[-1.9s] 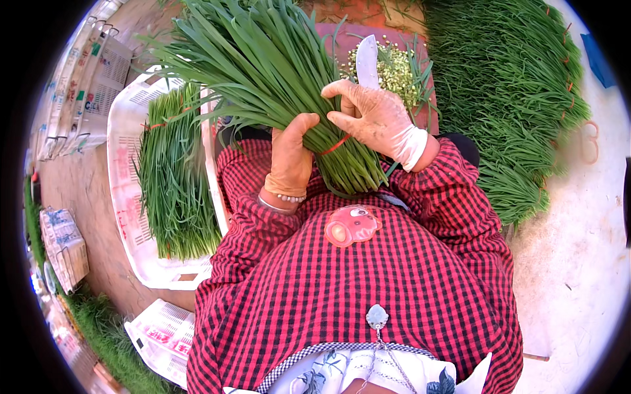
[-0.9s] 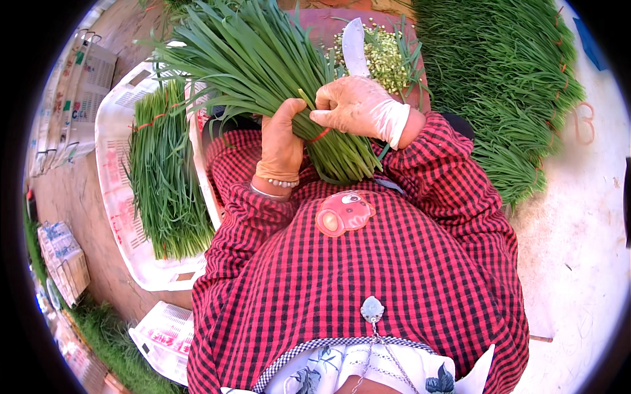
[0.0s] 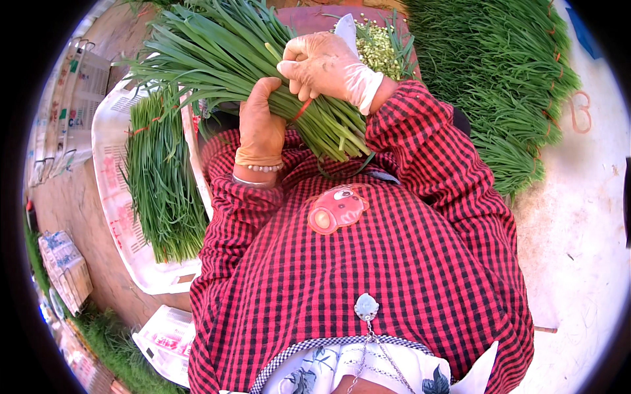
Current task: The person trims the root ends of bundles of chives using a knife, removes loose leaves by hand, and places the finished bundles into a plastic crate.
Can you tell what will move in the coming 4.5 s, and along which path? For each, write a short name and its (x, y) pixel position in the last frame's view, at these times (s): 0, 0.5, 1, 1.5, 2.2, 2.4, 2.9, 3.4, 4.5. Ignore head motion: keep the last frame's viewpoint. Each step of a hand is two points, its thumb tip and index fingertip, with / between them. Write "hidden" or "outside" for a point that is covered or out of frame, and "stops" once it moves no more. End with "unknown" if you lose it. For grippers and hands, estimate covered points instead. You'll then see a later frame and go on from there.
chive bundle with red tie: (251, 65) (247, 84) (246, 80) (245, 82) (246, 81) (247, 79) (239, 81) (223, 73) (286, 40)
left hand: (272, 80)/(283, 74) (256, 88)/(259, 73) (255, 88)/(259, 72) (252, 91)/(255, 72) (249, 92)/(253, 73) (253, 88)/(256, 71) (244, 88)/(249, 73) (226, 68)/(244, 51) (289, 79)/(294, 63)
right hand: (280, 68)/(286, 75) (345, 137)/(355, 114) (353, 132)/(344, 115) (342, 149)/(335, 136) (356, 133)/(364, 124) (361, 126)/(363, 114) (350, 123)/(356, 121) (364, 94)/(374, 47) outside

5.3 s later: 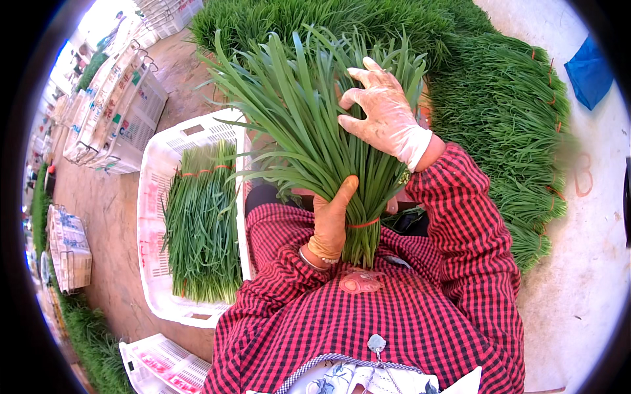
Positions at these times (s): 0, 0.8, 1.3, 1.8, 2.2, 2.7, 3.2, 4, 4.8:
chive bundle with red tie: (340, 148) (319, 113) (375, 149) (331, 143) (327, 154) (273, 132) (361, 138) (191, 223) (188, 208)
left hand: (356, 182)/(352, 164) (290, 126)/(319, 102) (356, 117)/(333, 84) (308, 91)/(312, 67) (279, 118)/(300, 98) (255, 127)/(245, 100) (293, 132)/(292, 105) (226, 180)/(217, 181) (193, 215)/(183, 210)
right hand: (343, 120)/(348, 105) (405, 151)/(411, 112) (394, 118)/(385, 102) (320, 169)/(355, 81) (325, 182)/(338, 121) (299, 93)/(244, 45) (392, 103)/(315, 67) (176, 196)/(170, 200) (201, 208)/(191, 193)

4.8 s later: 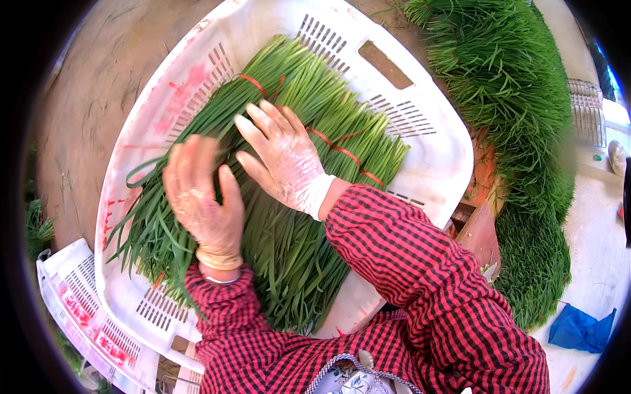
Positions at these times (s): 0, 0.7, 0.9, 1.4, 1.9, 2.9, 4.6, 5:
chive bundle with red tie: (212, 133) (197, 158) (203, 145) (195, 136) (202, 127) (294, 166) stops
chive bundle with red tie: hidden hidden hidden hidden hidden hidden (385, 361) (407, 386)
left hand: (222, 166)/(208, 142) (200, 193)/(164, 170) (191, 194)/(158, 173) (153, 182)/(144, 168) (163, 165)/(154, 152) (207, 159)/(185, 131) (459, 285)/(468, 274) (493, 299)/(495, 284)
right hand: (244, 160)/(244, 118) (432, 213)/(421, 186) (457, 251)/(454, 233) (236, 165)/(247, 137) (216, 213)/(212, 181) (492, 285)/(505, 270) (380, 357)/(377, 354) (412, 392)/(411, 391)

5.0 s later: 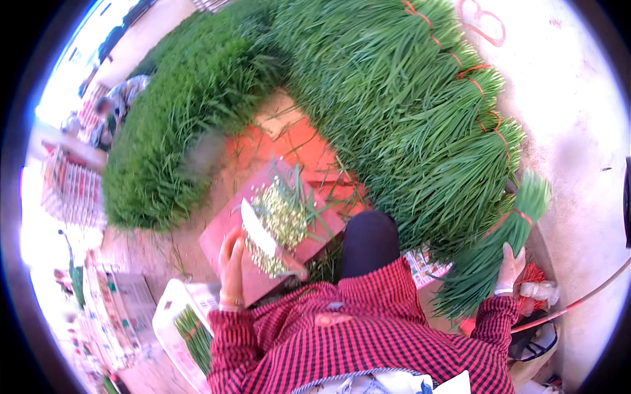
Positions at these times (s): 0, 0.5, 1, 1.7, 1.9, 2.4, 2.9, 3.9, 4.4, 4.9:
chive bundle with red tie: (493, 248) (210, 299) (196, 307) (228, 294) (231, 294) (232, 295) (236, 294) (212, 296) (253, 267) (218, 286)
knife with wooden handle: (266, 241) (266, 241) (270, 231) (268, 243) (274, 245) (268, 242) (272, 240) (260, 235) (258, 265) (258, 306)
left hand: (242, 241)/(239, 229) (122, 299)/(131, 252) (224, 275)/(192, 252) (277, 259)/(238, 229) (281, 264)/(248, 236) (277, 257)/(256, 245) (278, 256)/(259, 244) (240, 292)/(214, 263) (262, 302)/(272, 293) (189, 291)/(194, 268)
right hand: (506, 245)/(512, 239) (261, 307)/(265, 282) (291, 253)/(296, 247) (303, 266)/(308, 253) (311, 270)/(321, 257) (310, 270)/(318, 258) (304, 264)/(314, 252) (271, 247)/(282, 237) (267, 273)/(262, 270) (248, 308)/(248, 266)

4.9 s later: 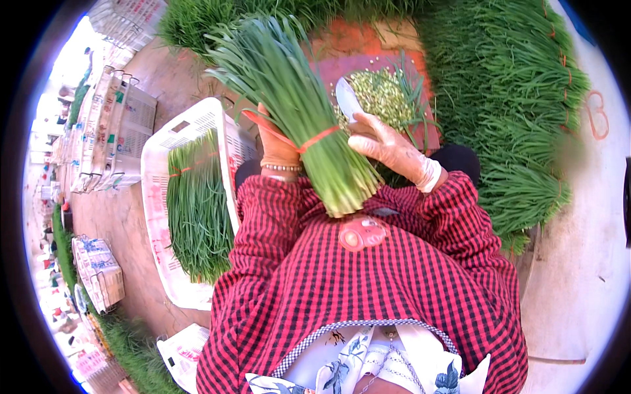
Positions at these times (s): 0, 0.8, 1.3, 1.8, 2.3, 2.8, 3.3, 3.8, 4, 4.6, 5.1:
chive bundle with red tie: (301, 113) (348, 103) (335, 96) (339, 101) (335, 105) (334, 107) (335, 109) (340, 94) (355, 109) (344, 85) (339, 100)
left hand: (259, 99)/(289, 80) (299, 92)/(324, 83) (304, 75)/(321, 73) (310, 83)/(320, 79) (301, 84)/(313, 81) (299, 87)/(314, 83) (300, 86)/(318, 84) (310, 64)/(326, 61) (308, 108)/(320, 111) (317, 76)/(327, 71) (295, 91)/(313, 82)
right hand: (349, 145)/(353, 113) (415, 75)/(413, 61) (371, 116)/(375, 100) (348, 133)/(355, 126) (357, 130)/(358, 131) (351, 145)/(351, 132) (358, 116)/(361, 120) (351, 152)/(367, 116) (361, 143)/(354, 128) (351, 67)/(352, 53) (388, 76)/(388, 63)

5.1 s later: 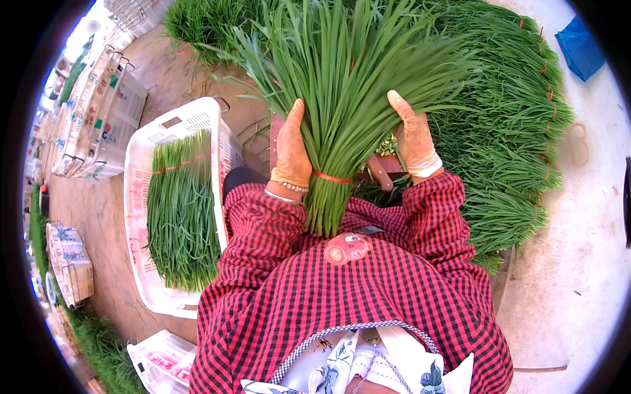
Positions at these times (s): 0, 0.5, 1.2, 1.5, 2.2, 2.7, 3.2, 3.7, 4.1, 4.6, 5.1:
chive bundle with red tie: (338, 118) (325, 113) (324, 121) (321, 121) (314, 123) (305, 131) (311, 129) (291, 129) (277, 130) (262, 129) (258, 129)
left hand: (296, 104)/(313, 98) (288, 104)/(310, 95) (288, 110)/(305, 101) (284, 109)/(302, 102) (282, 112)/(298, 104) (265, 120)/(282, 108) (280, 120)/(302, 111) (266, 137)/(293, 128) (262, 134)/(286, 120) (251, 133)/(271, 117) (253, 134)/(265, 118)
right hand: (389, 100)/(389, 88) (341, 131)/(343, 126) (340, 105)/(349, 93) (341, 102)/(341, 89) (333, 106)/(340, 101) (367, 116)/(359, 114) (326, 160)/(323, 144) (338, 143)/(324, 148) (323, 191)/(317, 182) (352, 170)/(349, 169) (311, 185)/(316, 182)

